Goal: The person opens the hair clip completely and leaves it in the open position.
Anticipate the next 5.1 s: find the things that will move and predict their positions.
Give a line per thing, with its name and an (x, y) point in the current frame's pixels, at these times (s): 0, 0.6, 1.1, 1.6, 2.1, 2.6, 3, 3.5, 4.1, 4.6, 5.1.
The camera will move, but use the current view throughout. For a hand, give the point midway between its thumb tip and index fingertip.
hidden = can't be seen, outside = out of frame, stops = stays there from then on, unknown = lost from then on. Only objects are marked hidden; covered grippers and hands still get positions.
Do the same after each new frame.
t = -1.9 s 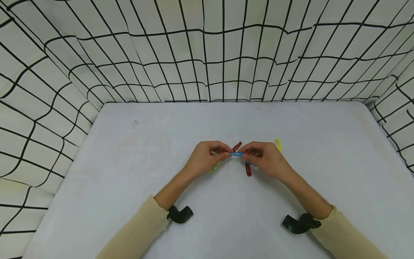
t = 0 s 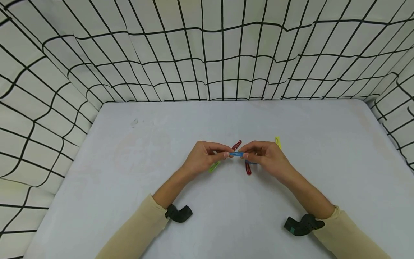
blue snap hair clip: (236, 154) (236, 155) (237, 153) (237, 152) (236, 151) (236, 152) (235, 152) (234, 153) (236, 153) (236, 149) (232, 145)
right hand: (233, 155) (232, 155) (234, 153) (233, 152) (232, 153) (231, 156) (232, 154) (228, 156) (228, 153) (230, 148) (227, 143)

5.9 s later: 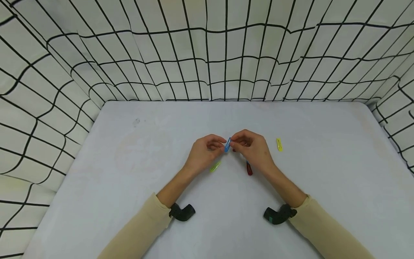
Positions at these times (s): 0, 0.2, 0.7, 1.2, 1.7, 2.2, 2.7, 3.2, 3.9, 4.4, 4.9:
blue snap hair clip: (228, 145) (226, 145) (223, 146) (222, 147) (218, 148) stops
left hand: (217, 146) (217, 146) (214, 146) (212, 147) (209, 147) (207, 149) (207, 149) (205, 152) (202, 160) (204, 166) (205, 170)
right hand: (222, 143) (221, 142) (218, 142) (216, 142) (212, 143) (211, 144) (213, 145) (212, 149) (214, 156) (215, 163) (211, 168)

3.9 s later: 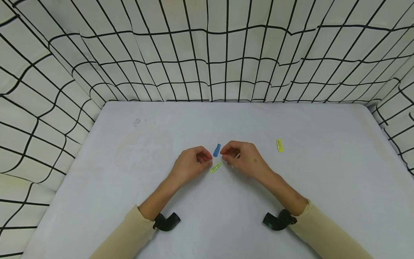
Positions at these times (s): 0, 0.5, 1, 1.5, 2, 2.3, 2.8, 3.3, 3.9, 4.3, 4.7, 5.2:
light green snap hair clip: (215, 168) (215, 168) (216, 168) (217, 171) (218, 169) (218, 169) (219, 165) (217, 160) (219, 159) stops
left hand: (203, 161) (204, 167) (205, 170) (205, 173) (205, 170) (205, 170) (207, 168) (208, 161) (208, 162) (210, 160) (210, 158) (211, 162)
right hand: (215, 157) (215, 164) (211, 169) (212, 171) (215, 169) (215, 168) (217, 162) (216, 160) (216, 157) (218, 156) stops

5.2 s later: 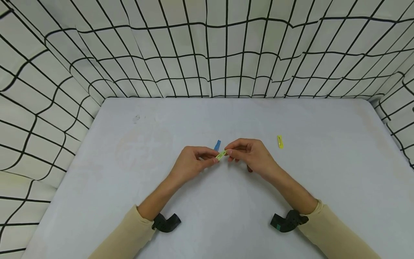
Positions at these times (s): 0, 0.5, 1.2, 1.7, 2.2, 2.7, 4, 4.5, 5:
light green snap hair clip: (221, 155) (222, 157) (222, 158) (223, 157) (224, 157) (224, 155) (214, 151) (211, 150) (205, 150)
left hand: (211, 159) (211, 160) (211, 161) (212, 161) (214, 162) (213, 160) (206, 153) (203, 151) (198, 150)
right hand: (218, 151) (219, 153) (219, 154) (219, 154) (221, 152) (221, 151) (210, 148) (206, 147) (201, 146)

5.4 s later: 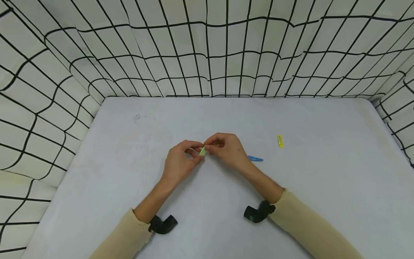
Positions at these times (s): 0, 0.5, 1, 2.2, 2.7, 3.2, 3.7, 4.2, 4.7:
left hand: (196, 152) (192, 154) (193, 155) (199, 148) (207, 153) (214, 155) (221, 158) (224, 162) (225, 164)
right hand: (197, 147) (193, 150) (195, 151) (213, 152) (224, 151) (237, 151) (242, 155) (245, 165) (244, 165)

